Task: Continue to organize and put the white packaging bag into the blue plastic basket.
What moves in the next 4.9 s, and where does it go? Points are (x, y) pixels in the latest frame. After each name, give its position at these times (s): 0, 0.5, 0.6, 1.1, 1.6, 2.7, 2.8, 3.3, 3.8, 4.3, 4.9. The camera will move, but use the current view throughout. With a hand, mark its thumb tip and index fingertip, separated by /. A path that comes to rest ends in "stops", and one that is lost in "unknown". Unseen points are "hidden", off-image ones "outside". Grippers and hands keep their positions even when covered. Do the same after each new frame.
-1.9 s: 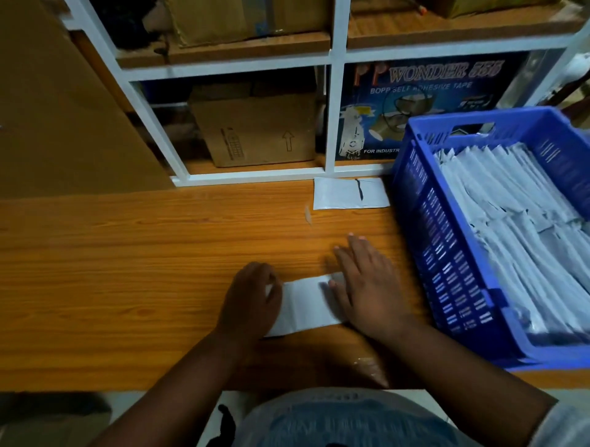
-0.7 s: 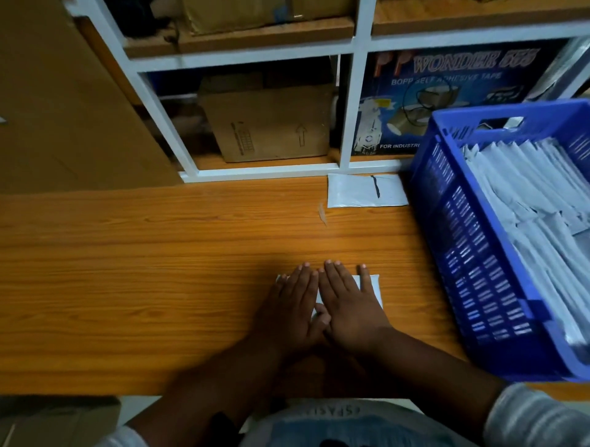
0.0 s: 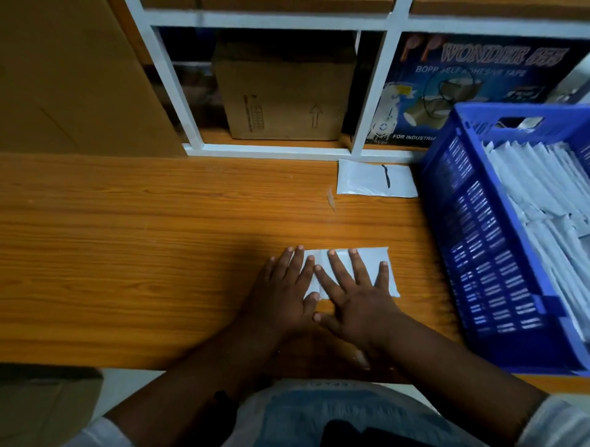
white packaging bag: (339, 274) (337, 278) (341, 277) (340, 270) (344, 271) (343, 273) (350, 276) (526, 194) outside hidden hidden
left hand: (315, 294)/(308, 259) (342, 311)/(337, 263) (346, 310)/(339, 263) (335, 294)/(328, 256) (325, 291)/(307, 250) (305, 287)/(281, 248) (304, 280)/(286, 253) (408, 241)/(390, 232) (539, 276)/(561, 205) (522, 291)/(563, 222) (464, 254)/(477, 202)
right hand: (316, 312)/(320, 264) (348, 299)/(350, 257) (349, 304)/(354, 261) (342, 287)/(336, 257) (372, 271)/(382, 238) (334, 289)/(360, 251) (339, 278)/(367, 257) (527, 190)/(565, 192) outside (534, 300)/(542, 306) (560, 227)/(589, 236)

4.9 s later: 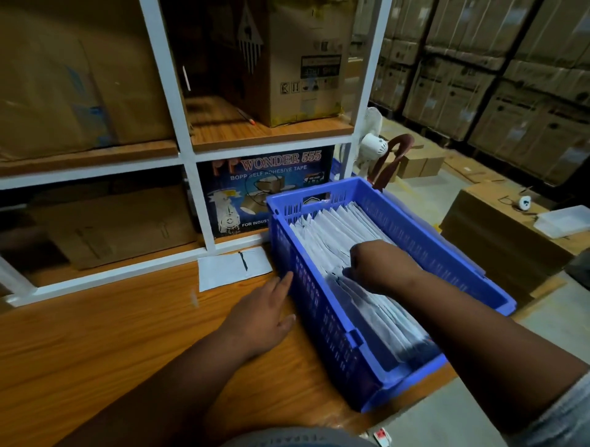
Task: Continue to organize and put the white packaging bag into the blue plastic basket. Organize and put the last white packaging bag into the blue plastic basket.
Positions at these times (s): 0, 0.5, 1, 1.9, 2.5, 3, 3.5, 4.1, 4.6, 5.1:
white packaging bag with black mark: (234, 267) (234, 265) (223, 301) (176, 399) (194, 387) (195, 385) (196, 387) (195, 382) (197, 379) (193, 365)
left hand: (297, 314)/(291, 268) (216, 297)/(221, 272) (191, 309)/(192, 309) (168, 427)/(158, 385) (166, 425)/(158, 384) (187, 407)/(178, 370) (190, 403)/(181, 368) (217, 421)/(203, 374) (189, 431)/(170, 384) (171, 394)/(170, 356)
right hand: (343, 270)/(361, 271) (250, 278)/(257, 277) (230, 337)/(232, 314) (183, 384)/(189, 355) (172, 416)/(169, 375) (195, 405)/(193, 367) (203, 383)/(198, 354) (215, 402)/(213, 360) (176, 420)/(177, 376) (176, 379)/(173, 354)

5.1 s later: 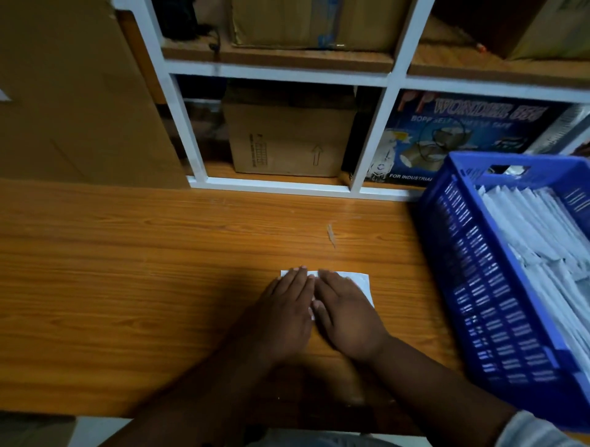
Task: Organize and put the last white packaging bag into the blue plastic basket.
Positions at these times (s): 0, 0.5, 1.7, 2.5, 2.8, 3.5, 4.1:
white packaging bag with black mark: (325, 295) (323, 295) (342, 294) (544, 266) outside hidden hidden
left hand: (309, 312)/(310, 279) (286, 305)/(280, 277) (304, 314)/(293, 279) (480, 273)/(475, 269) (563, 321)/(550, 272) (551, 320)/(544, 274) (552, 315)/(529, 281)
right hand: (317, 302)/(314, 278) (355, 308)/(368, 278) (325, 305)/(346, 260) (563, 233)/(577, 234) outside (535, 320)/(544, 311) outside

